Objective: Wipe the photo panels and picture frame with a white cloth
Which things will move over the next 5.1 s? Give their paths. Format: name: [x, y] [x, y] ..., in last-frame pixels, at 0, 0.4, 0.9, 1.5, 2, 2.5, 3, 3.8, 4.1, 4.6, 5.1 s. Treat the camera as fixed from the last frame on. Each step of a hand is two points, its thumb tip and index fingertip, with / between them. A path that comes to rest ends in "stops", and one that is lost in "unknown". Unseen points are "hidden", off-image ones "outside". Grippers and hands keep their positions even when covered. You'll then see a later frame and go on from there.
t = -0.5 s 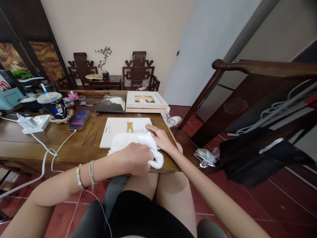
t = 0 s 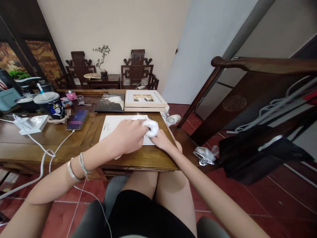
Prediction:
white cloth: [146, 127] [128, 120] [125, 127] [124, 120] [123, 140] [122, 120] [121, 137] [122, 138] [122, 132] [113, 125] [108, 133]
left hand: [140, 134]/[141, 135] [132, 129]/[139, 130] [132, 138]/[138, 138] [132, 130]/[137, 129] [131, 156]/[135, 156] [129, 130]/[132, 131] [128, 155]/[132, 155] [131, 154]/[135, 153] [130, 144]/[133, 144] [123, 135]/[126, 136] [115, 144]/[121, 147]

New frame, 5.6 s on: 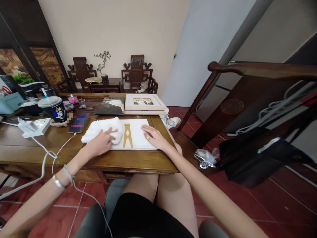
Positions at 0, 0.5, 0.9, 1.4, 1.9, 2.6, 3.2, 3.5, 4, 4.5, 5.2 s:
white cloth: [103, 130] [106, 130] [108, 121] [103, 136] [116, 118] [110, 119] [126, 120] [126, 135] [124, 119] [126, 136] [129, 125]
left hand: [109, 142]/[114, 144] [112, 141]/[116, 145] [115, 129]/[117, 133] [109, 147]/[113, 153] [123, 121]/[124, 124] [118, 122]/[119, 125] [134, 128]/[136, 129] [137, 150]/[137, 148] [132, 127]/[134, 127] [136, 152]/[137, 150] [138, 136]/[139, 135]
right hand: [144, 134]/[139, 128] [144, 134]/[139, 128] [144, 133]/[139, 128] [144, 134]/[139, 128] [145, 134]/[139, 129] [144, 134]/[139, 128] [145, 134]/[138, 129] [145, 134]/[139, 129] [144, 134]/[139, 128] [145, 134]/[138, 128] [149, 127]/[146, 121]

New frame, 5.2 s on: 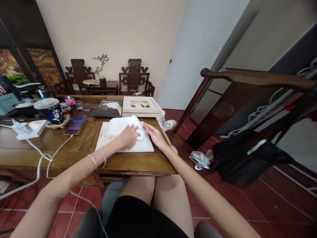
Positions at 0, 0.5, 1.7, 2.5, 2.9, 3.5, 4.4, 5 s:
white cloth: [126, 127] [129, 149] [119, 122] [120, 131] [121, 122] [122, 137] [101, 139] [105, 123]
left hand: [135, 138]/[136, 138] [141, 166]/[140, 165] [128, 129]/[130, 130] [129, 141]/[132, 142] [128, 129]/[130, 132] [131, 149]/[133, 150] [105, 151]/[110, 156] [115, 132]/[114, 134]
right hand: [145, 129]/[142, 123] [145, 128]/[140, 127] [142, 136]/[137, 133] stops

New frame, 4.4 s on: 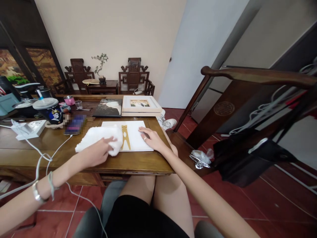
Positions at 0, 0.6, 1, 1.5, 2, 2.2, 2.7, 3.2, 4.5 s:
white cloth: [101, 139] [104, 122] [101, 137] [103, 128] [103, 124] [99, 141] [102, 132] [103, 125] [120, 138]
left hand: [105, 150]/[110, 156] [114, 131]/[114, 133] [110, 151]/[112, 153] [115, 137]/[113, 139] [116, 133]/[113, 136] [110, 153]/[110, 155] [115, 140]/[113, 144] [115, 134]/[113, 137] [128, 152]/[133, 153]

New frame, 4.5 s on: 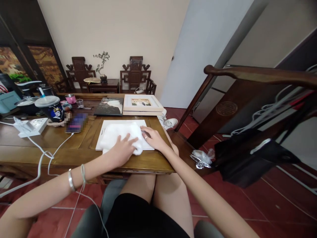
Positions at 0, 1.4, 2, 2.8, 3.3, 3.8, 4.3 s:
white cloth: [121, 137] [123, 121] [124, 141] [123, 133] [123, 134] [128, 134] [124, 147]
left hand: [129, 151]/[133, 152] [135, 129]/[134, 129] [137, 154]/[138, 152] [135, 147]/[136, 143] [135, 146]/[136, 145] [135, 145]/[138, 144] [135, 163]/[137, 162]
right hand: [144, 134]/[138, 131] [143, 134]/[138, 130] [143, 134]/[137, 128] [142, 133]/[138, 127] [142, 133]/[138, 127] [146, 126]/[143, 122] [144, 129]/[141, 125]

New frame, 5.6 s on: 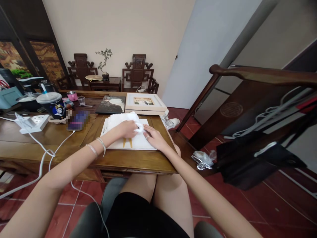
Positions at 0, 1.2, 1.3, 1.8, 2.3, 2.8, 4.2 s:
white cloth: [124, 123] [118, 119] [113, 119] [102, 141] [106, 120] [102, 136] [100, 145]
left hand: [137, 131]/[135, 131] [130, 124]/[128, 127] [126, 123]/[123, 126] [112, 156]/[112, 159] [120, 128]/[114, 130] [115, 149]/[112, 152] [114, 160]/[112, 165]

